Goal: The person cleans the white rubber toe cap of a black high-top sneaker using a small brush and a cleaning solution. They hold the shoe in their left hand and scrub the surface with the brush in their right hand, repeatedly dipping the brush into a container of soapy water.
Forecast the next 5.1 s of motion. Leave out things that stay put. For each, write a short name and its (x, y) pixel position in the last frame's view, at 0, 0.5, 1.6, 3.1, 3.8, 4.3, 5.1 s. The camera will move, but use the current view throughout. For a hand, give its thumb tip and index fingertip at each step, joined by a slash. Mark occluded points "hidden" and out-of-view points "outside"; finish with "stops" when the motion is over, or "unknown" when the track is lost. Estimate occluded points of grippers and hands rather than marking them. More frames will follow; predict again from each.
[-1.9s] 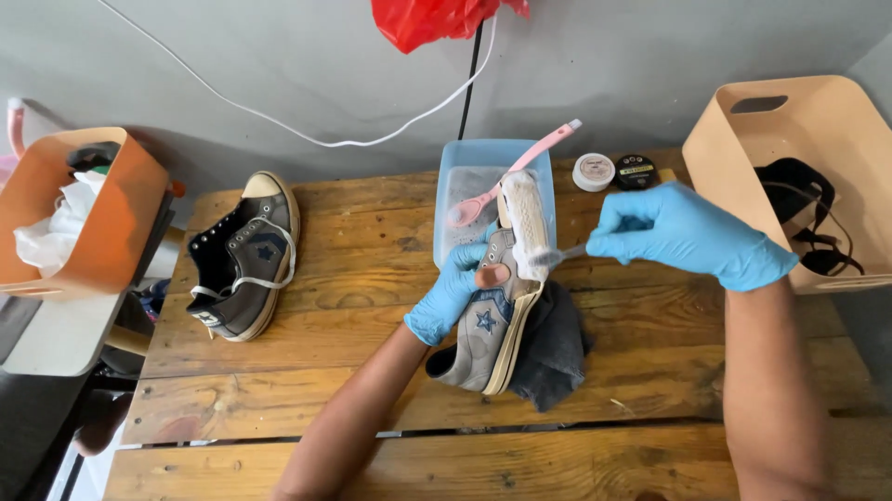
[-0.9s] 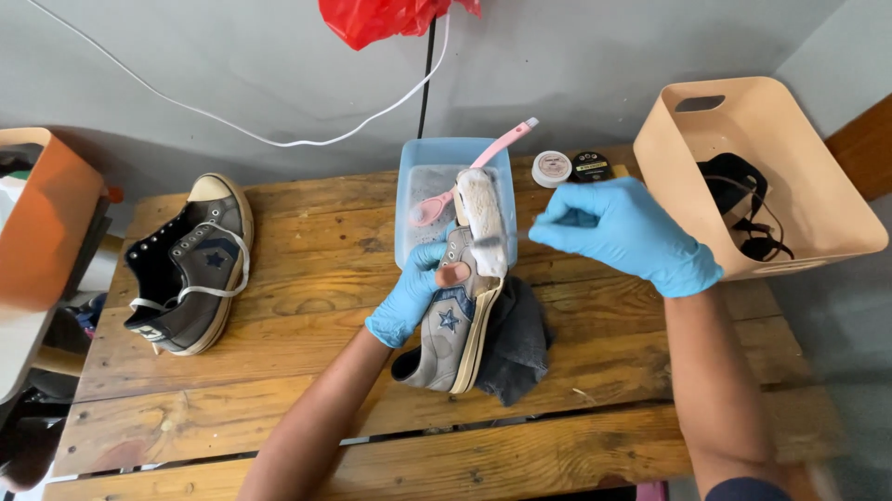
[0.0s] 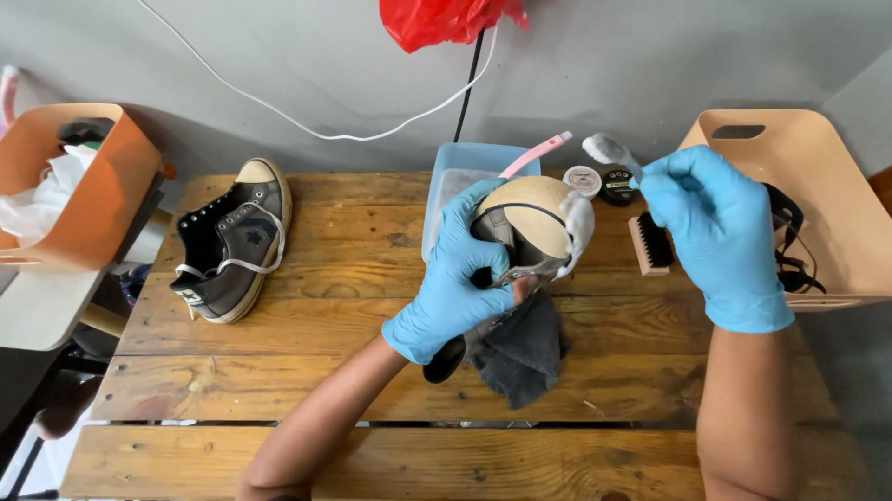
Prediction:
grey high-top sneaker with blue star, unlaced: (513, 264) (515, 252) (504, 249) (476, 256) (491, 277) (492, 274) (476, 270)
small grey toothbrush: (627, 163) (571, 184) (571, 184) (558, 195) (581, 253) (573, 268) (548, 244)
left hand: (529, 274)/(492, 289) (535, 263)/(498, 273) (531, 227)/(491, 201) (508, 234)/(483, 202) (530, 166)/(527, 185) (534, 158)/(523, 189) (489, 130)/(534, 120)
right hand: (643, 178)/(645, 186) (557, 238)/(568, 168) (602, 244)/(586, 190) (575, 231)/(575, 224) (606, 234)/(600, 227) (598, 251)/(604, 241) (562, 243)/(576, 245)

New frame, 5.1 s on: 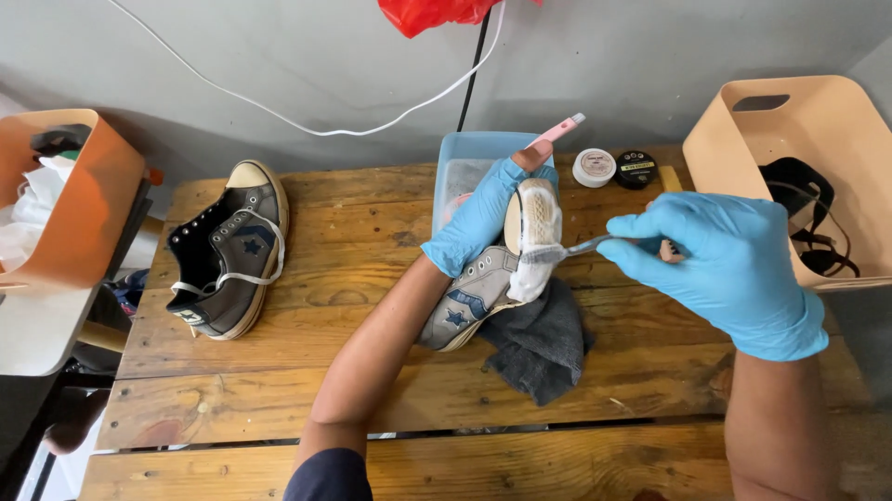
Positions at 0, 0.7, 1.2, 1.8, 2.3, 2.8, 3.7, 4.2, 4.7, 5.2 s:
small grey toothbrush: (580, 248) (581, 232) (574, 267) (574, 241) (580, 254) (604, 209) (602, 195) (603, 208) (602, 219) (599, 207)
left hand: (508, 121)/(554, 105) (523, 123)/(565, 102) (524, 124)/(562, 100) (547, 143)/(575, 111) (556, 141)/(582, 111) (546, 144)/(565, 114) (531, 128)/(571, 107) (517, 133)/(569, 111) (553, 135)/(582, 111) (550, 135)/(586, 111)
right hand: (595, 245)/(612, 248) (599, 234)/(622, 227) (597, 242)/(611, 239) (596, 227)/(617, 224) (604, 249)/(610, 238) (628, 209)/(640, 203) (623, 207)/(631, 202) (627, 210)/(635, 205) (626, 205)/(634, 214) (624, 205)/(627, 214)

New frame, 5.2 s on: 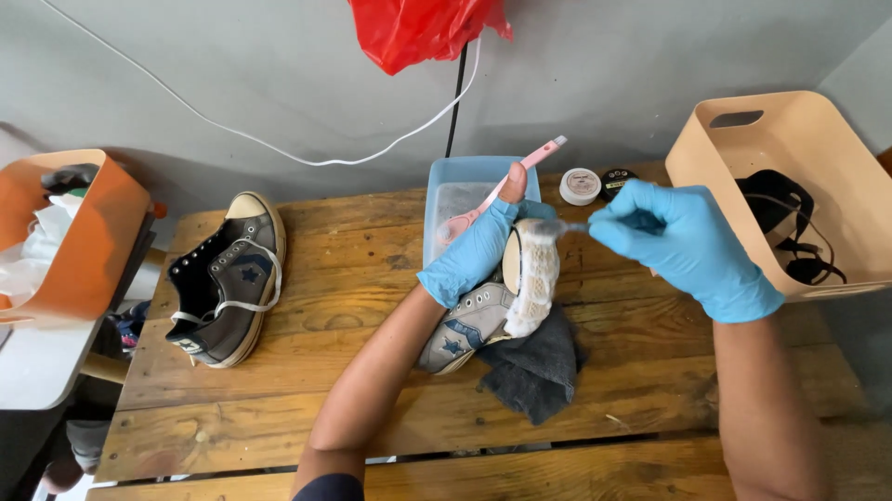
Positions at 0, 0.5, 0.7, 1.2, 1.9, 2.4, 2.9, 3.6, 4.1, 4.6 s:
grey high-top sneaker with blue star, unlaced: (495, 301) (494, 298) (483, 295) (473, 294) (474, 288) (473, 286) (473, 289) (486, 296) (454, 286) (448, 291)
small grey toothbrush: (577, 227) (578, 231) (577, 240) (563, 252) (550, 271) (533, 296) (548, 266) (580, 238) (558, 235) (543, 233)
left hand: (519, 162)/(557, 138) (519, 158)/(550, 137) (505, 152)/(553, 137) (494, 151)/(541, 140) (500, 149)/(520, 183) (497, 143)/(516, 180) (487, 144)/(534, 134) (517, 155)/(553, 137) (482, 136)/(495, 191) (452, 140)/(493, 208)
right hand: (600, 224)/(604, 232) (600, 231)/(598, 226) (596, 237)/(597, 231) (581, 255)/(593, 244) (568, 266)/(589, 253) (555, 274)/(576, 269) (562, 266)/(581, 258) (607, 226)/(615, 237) (526, 238)/(534, 245) (556, 228)/(567, 233)

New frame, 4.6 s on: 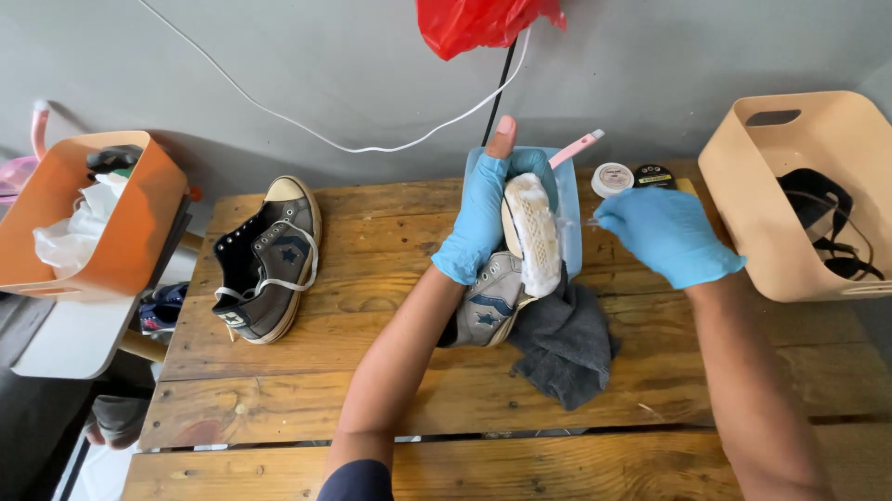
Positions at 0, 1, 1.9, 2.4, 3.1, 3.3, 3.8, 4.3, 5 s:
grey high-top sneaker with blue star, unlaced: (507, 267) (559, 292) (551, 274) (548, 271) (559, 269) (549, 270) (528, 272) stops
small grey toothbrush: (583, 223) (636, 270) (628, 257) (632, 242) (642, 218) (635, 232) (612, 220) (600, 249) (593, 272)
left hand: (522, 119)/(553, 188) (595, 154)/(619, 125) (558, 138)/(594, 189) (559, 136)/(607, 123) (571, 137)/(584, 204) (569, 144)/(605, 126) (547, 139)/(541, 180) (539, 145)/(545, 162) (542, 141)/(539, 178)
right hand: (597, 217)/(607, 223) (667, 247)/(662, 237) (654, 239)/(674, 228) (650, 247)/(665, 235) (662, 226)/(682, 224) (655, 240)/(668, 226) (637, 226)/(645, 219) (626, 234)/(634, 227) (623, 267)/(624, 269)

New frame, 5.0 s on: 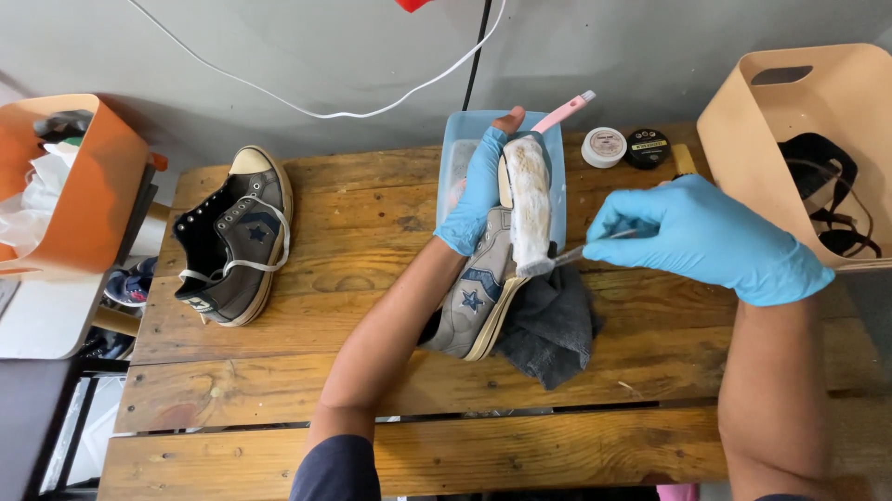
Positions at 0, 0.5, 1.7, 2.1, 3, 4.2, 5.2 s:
grey high-top sneaker with blue star, unlaced: (498, 253) (500, 252) (520, 275) (519, 273) (518, 275) (514, 271) (509, 267)
small grey toothbrush: (570, 256) (574, 223) (602, 231) (607, 242) (612, 187) (610, 183) (594, 237)
left hand: (517, 109)/(515, 151) (518, 110)/(520, 146) (557, 130)/(589, 88) (559, 130)/(575, 116) (527, 141)/(553, 131) (554, 126)/(586, 90) (541, 120)/(551, 131)
right hand: (602, 252)/(603, 253) (601, 235)/(605, 223) (634, 216)/(641, 215) (638, 225)/(647, 227) (646, 191)/(650, 196) (639, 195)/(647, 192) (627, 222)/(631, 217)

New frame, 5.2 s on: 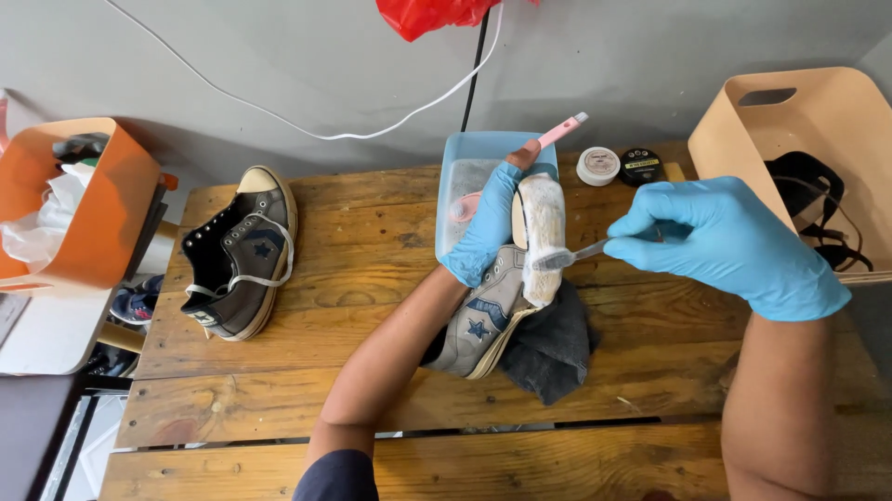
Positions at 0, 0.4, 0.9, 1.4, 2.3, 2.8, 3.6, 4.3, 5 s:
grey high-top sneaker with blue star, unlaced: (506, 281) (483, 265) (496, 268) (494, 268) (497, 271) (493, 272) (493, 271) (493, 274) (505, 271)
small grey toothbrush: (587, 252) (605, 159) (588, 192) (575, 217) (575, 228) (566, 275) (573, 226) (571, 244) (584, 232)
left hand: (534, 143)/(544, 153) (498, 124)/(486, 173) (513, 138)/(525, 195) (511, 129)/(527, 191) (519, 135)/(516, 170) (516, 134)/(513, 171) (511, 134)/(506, 174) (511, 141)/(512, 162) (530, 133)/(515, 187)
right hand: (618, 238)/(622, 234) (635, 175)/(627, 169) (551, 225)/(570, 243) (599, 212)/(612, 223) (597, 233)/(603, 227) (591, 264)/(596, 255) (595, 236)/(596, 224) (601, 245)/(610, 244) (613, 239)/(612, 227)

